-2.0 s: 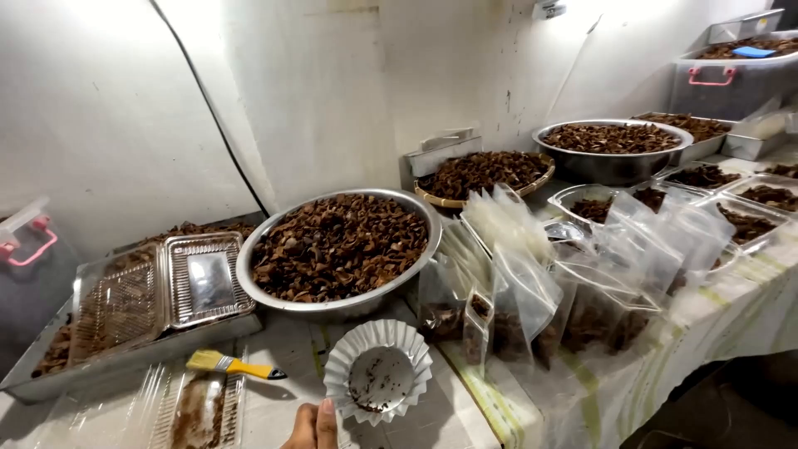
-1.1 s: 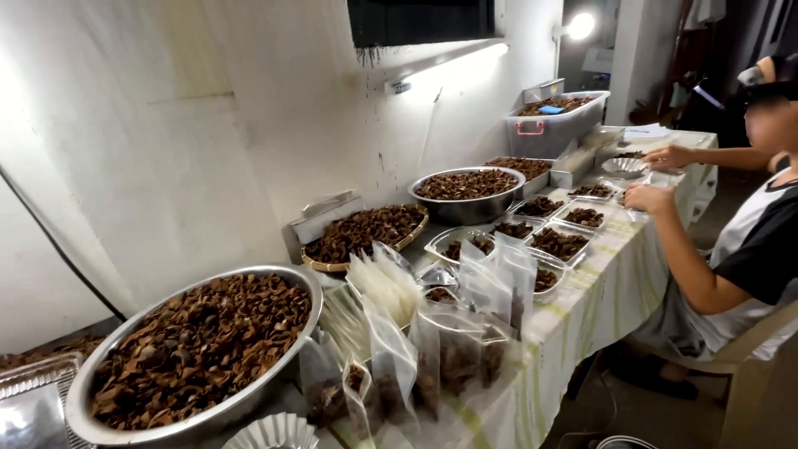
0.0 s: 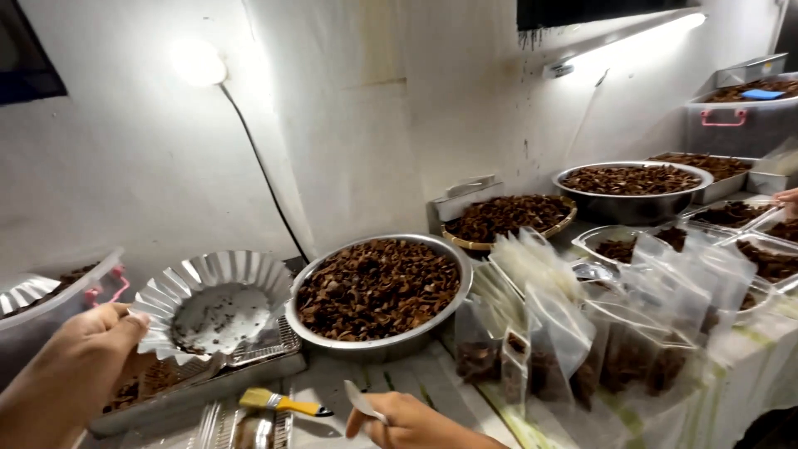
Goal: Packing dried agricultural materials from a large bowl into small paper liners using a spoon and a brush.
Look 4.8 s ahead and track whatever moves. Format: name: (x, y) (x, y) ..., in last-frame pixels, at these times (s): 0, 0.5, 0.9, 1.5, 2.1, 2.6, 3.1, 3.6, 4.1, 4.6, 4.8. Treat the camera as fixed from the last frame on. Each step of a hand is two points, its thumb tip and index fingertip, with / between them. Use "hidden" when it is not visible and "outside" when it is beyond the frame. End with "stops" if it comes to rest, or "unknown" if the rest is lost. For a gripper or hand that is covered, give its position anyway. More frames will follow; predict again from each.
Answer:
fluted silver cup liner: (214, 308) (165, 357) (161, 372) (171, 361) (207, 376) (209, 385) (196, 369) (191, 367) (192, 358) (194, 362) (188, 357)
yellow-handled brush: (283, 403) (264, 405) (253, 407) (246, 308) (225, 288) (215, 287) (198, 342) (183, 343) (154, 360) (178, 342) (202, 348)
white plastic spoon: (365, 403) (295, 398) (279, 402) (282, 330) (253, 303) (232, 315) (208, 372) (183, 378) (174, 375) (181, 383) (198, 363)
left hand: (143, 313)/(163, 337) (102, 367)/(79, 375) (93, 385)/(76, 385) (102, 372)/(86, 383) (154, 349)/(154, 350) (164, 359)/(172, 371) (145, 364)/(143, 384) (140, 366)/(151, 375) (141, 360)/(151, 368) (144, 364)/(154, 364) (135, 361)/(154, 340)
right hand: (360, 412)/(353, 434) (296, 413)/(321, 412) (293, 410)/(298, 409) (261, 347)/(275, 327) (239, 346)/(235, 310) (225, 329)/(237, 324) (253, 349)/(240, 349) (236, 345)/(200, 339) (220, 357)/(170, 360) (239, 344)/(200, 334) (248, 353)/(225, 353)

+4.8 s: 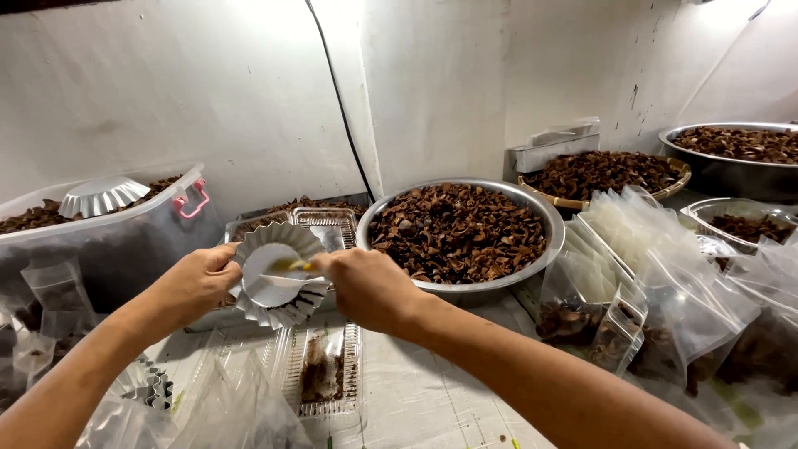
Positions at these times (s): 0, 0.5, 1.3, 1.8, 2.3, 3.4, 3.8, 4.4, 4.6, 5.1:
fluted silver cup liner: (278, 274) (279, 273) (274, 290) (284, 286) (288, 272) (284, 262) (279, 270) (285, 262) stops
yellow-handled brush: (303, 266) (287, 281) (304, 269) (289, 277) (288, 288) (291, 294) (324, 260) (313, 277) (284, 288) (309, 243)
white plastic spoon: (293, 281) (280, 296) (291, 297) (283, 307) (278, 331) (272, 337) (296, 308) (283, 289) (294, 264) (272, 286)
left hand: (234, 270)/(247, 254) (235, 271)/(250, 249) (233, 294)/(250, 265) (246, 285)/(257, 264) (254, 283)/(259, 257) (242, 273)/(250, 244) (233, 281)/(246, 246) (240, 276)/(251, 240) (252, 269)/(253, 243) (236, 279)/(256, 243)
right hand: (340, 278)/(317, 275) (331, 291)/(296, 281) (345, 281)/(323, 272) (336, 281)/(296, 266) (342, 295)/(298, 289) (334, 305)/(309, 303) (350, 278)/(333, 265) (343, 306)/(321, 304) (309, 296)/(294, 313) (339, 270)/(329, 274)

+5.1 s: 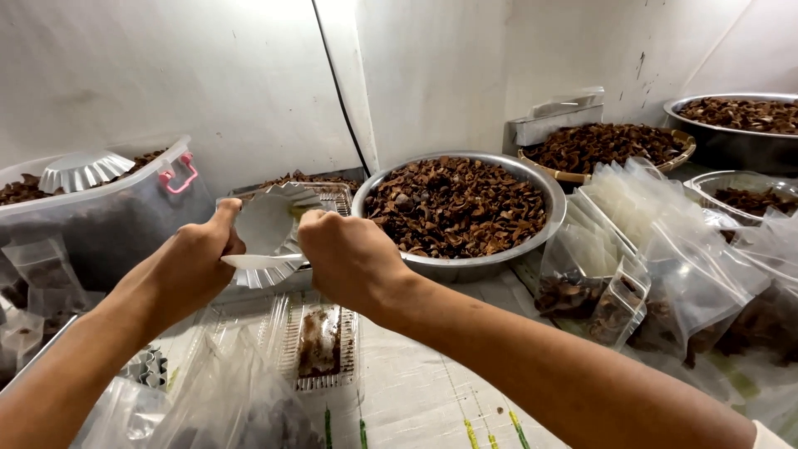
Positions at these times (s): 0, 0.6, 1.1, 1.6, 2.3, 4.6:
fluted silver cup liner: (274, 232) (270, 241) (268, 238) (276, 228) (272, 233) (475, 355)
yellow-handled brush: (301, 216) (295, 212) (297, 225) (271, 278) hidden (609, 360)
left hand: (224, 254)/(245, 217) (209, 253)/(216, 249) (216, 251)/(233, 231) (239, 254)/(251, 224) (214, 256)/(230, 240) (420, 336)/(428, 370)
right hand: (333, 244)/(322, 249) (315, 231)/(312, 236) (317, 250)/(302, 254) (288, 271)/(293, 284) (309, 266)/(296, 267) (663, 412)/(672, 399)

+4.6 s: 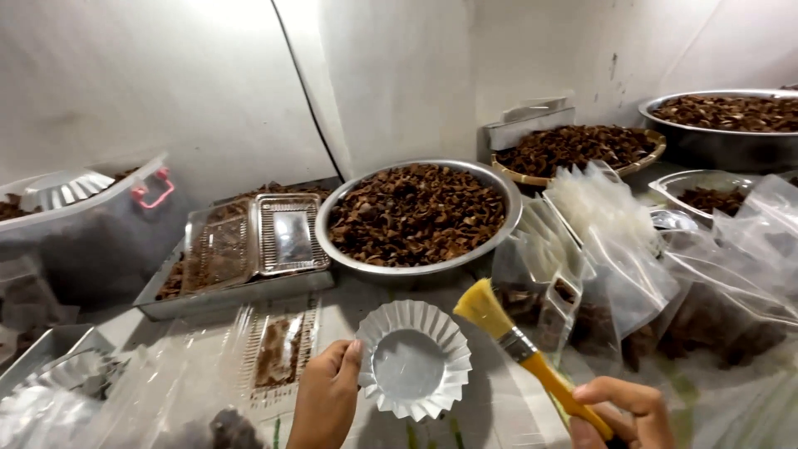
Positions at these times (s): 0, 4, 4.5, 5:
yellow-handled brush: (534, 362) (435, 376) stops
left hand: (358, 341)/(366, 374) (376, 380)/(371, 375) (378, 378)/(370, 376) (372, 366)/(370, 371)

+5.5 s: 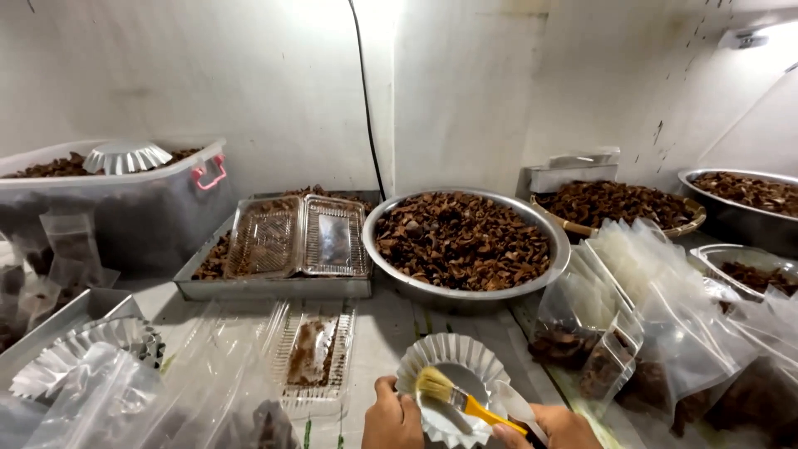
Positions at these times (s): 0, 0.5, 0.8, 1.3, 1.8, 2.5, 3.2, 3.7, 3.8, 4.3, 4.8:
fluted silver cup liner: (453, 388) (463, 381) (462, 385) (454, 386) (445, 362) (441, 365) (438, 348) (444, 356) (443, 355) (438, 351) (433, 363)
yellow-handled brush: (474, 407) (305, 323) (290, 326) (309, 325) stops
white plastic spoon: (520, 410) (326, 315) (296, 310) (318, 296) (481, 237) (439, 265) (443, 254) (450, 242) (453, 241) (448, 330) (451, 271)
left hand: (405, 388)/(401, 382) (408, 408)/(403, 396) (407, 409)/(399, 384) (406, 397)/(396, 378) (392, 351)/(396, 345) (394, 352)/(397, 351) (389, 337)/(395, 335) (396, 342)/(401, 342) (396, 342)/(401, 342) (393, 343)/(399, 343) (384, 359)/(384, 354)
right hand: (496, 420)/(504, 433) (346, 338)/(345, 353) (328, 327)/(312, 326) (330, 312)/(335, 303) (507, 243)/(496, 249) (462, 264)/(447, 264) (456, 254)/(442, 250) (459, 247)/(444, 240) (459, 245)/(447, 235) (485, 330)/(459, 334) (490, 280)/(460, 274)

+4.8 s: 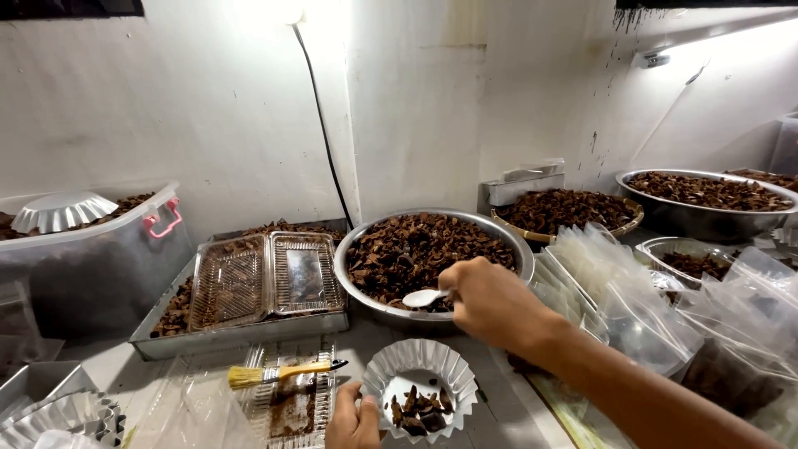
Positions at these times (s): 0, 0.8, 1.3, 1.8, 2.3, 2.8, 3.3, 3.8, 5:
fluted silver cup liner: (419, 390) (414, 399) (415, 400) (416, 403) (417, 406) (418, 405) (419, 400) (420, 397) (420, 409)
white plastic spoon: (428, 297) (486, 431) (422, 291) (418, 278) (426, 265) (425, 261) (428, 260) (437, 367) (400, 293)
right hand: (467, 302)/(437, 298) (489, 447)/outside (454, 313)/(438, 319) (437, 282)/(429, 282) (439, 272)/(423, 269) (433, 265)/(419, 261) (439, 266)/(426, 257) (471, 362)/(436, 365) (427, 286)/(410, 292)

